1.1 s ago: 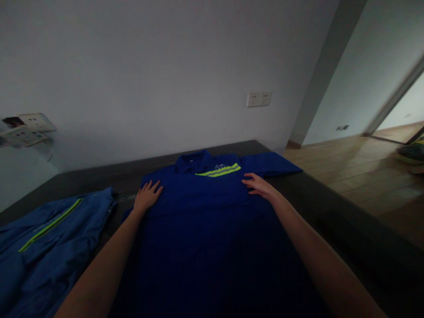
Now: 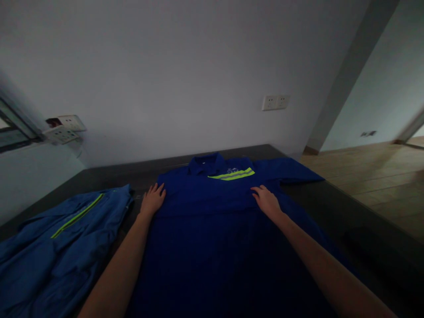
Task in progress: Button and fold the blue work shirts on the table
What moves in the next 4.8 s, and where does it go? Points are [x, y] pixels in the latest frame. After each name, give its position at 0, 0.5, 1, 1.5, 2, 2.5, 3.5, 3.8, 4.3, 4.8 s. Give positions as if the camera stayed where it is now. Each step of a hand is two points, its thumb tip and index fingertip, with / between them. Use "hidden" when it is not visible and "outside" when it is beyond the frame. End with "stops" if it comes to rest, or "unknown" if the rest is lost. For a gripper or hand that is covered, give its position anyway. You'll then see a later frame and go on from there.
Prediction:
dark blue work shirt: [220, 231] [219, 233] [234, 230] [214, 222] [215, 217] [218, 222] [225, 235] [226, 227] [224, 230] [217, 248]
left hand: [163, 192]/[163, 185] [168, 188]/[170, 182] [255, 190]/[255, 183] [263, 194]/[261, 185] [260, 194]/[260, 187] [249, 182]/[249, 175] [224, 175]/[232, 169] [223, 182]/[230, 182] [200, 161]/[205, 156] [167, 229]/[168, 224]
right hand: [254, 194]/[251, 189] [248, 196]/[244, 186] [267, 188]/[259, 181] [319, 186]/[321, 182] [311, 162]/[307, 164] unknown

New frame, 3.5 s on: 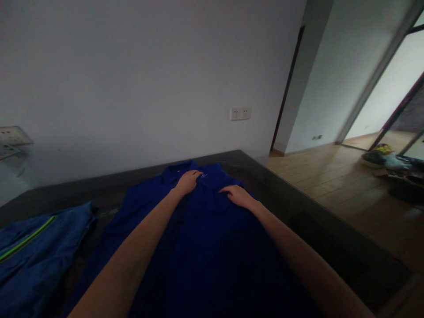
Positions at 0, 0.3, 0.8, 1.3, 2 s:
dark blue work shirt: [195, 238] [197, 231] [193, 233] [187, 252] [192, 233]
left hand: [194, 181]/[202, 175] [194, 188]/[201, 187] [166, 169]/[172, 165] [131, 241]/[134, 236] [150, 223]/[146, 222]
right hand: [230, 194]/[219, 193] [238, 188]/[231, 185] [239, 188]/[234, 184] [240, 189]/[235, 185] [237, 171]/[233, 170]

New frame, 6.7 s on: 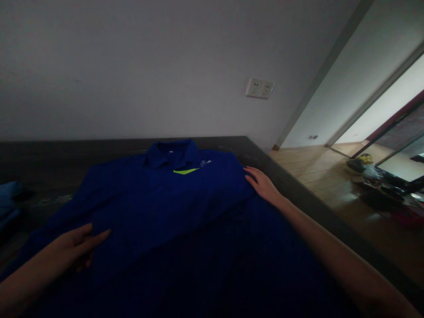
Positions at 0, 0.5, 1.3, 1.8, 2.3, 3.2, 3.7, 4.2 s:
dark blue work shirt: [179, 228] [179, 226] [173, 236] [181, 259] outside outside outside outside
right hand: [245, 177]/[241, 169] [241, 174]/[238, 167] [227, 161]/[229, 153] [225, 186]/[223, 175] [222, 241]/[213, 212] outside outside outside

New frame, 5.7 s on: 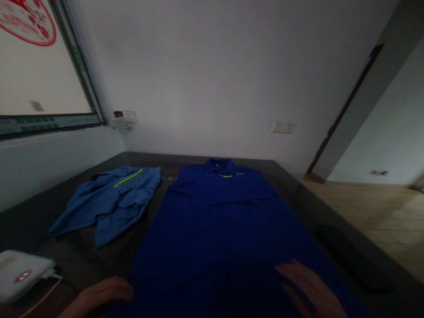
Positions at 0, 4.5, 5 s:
dark blue work shirt: [222, 230] [243, 225] [236, 219]
left hand: [113, 313]/[132, 304] [215, 165]/[211, 163] [222, 177]/[222, 173]

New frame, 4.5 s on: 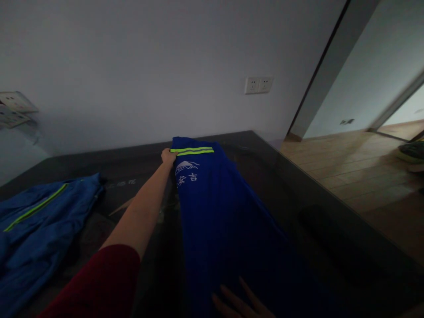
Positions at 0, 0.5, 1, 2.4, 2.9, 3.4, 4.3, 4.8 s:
dark blue work shirt: [222, 216] [209, 219] [203, 228] [197, 207] [199, 203] [208, 231] [204, 238] [204, 237]
left hand: [177, 153]/[172, 151] [185, 170]/[185, 165] [188, 179]/[190, 173] [180, 161]/[177, 154] [179, 154]/[177, 149] [196, 221]/[201, 206] outside outside

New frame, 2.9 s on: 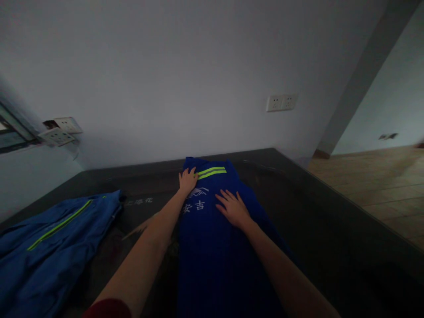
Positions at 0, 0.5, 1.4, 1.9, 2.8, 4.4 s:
dark blue work shirt: [219, 235] [232, 281] [232, 303] [232, 299] [241, 299] hidden
left hand: [197, 174]/[195, 168] [219, 268]/[224, 244] outside outside outside outside/[150, 269]
right hand: [216, 206]/[216, 197] [222, 205]/[219, 199] outside outside outside unknown

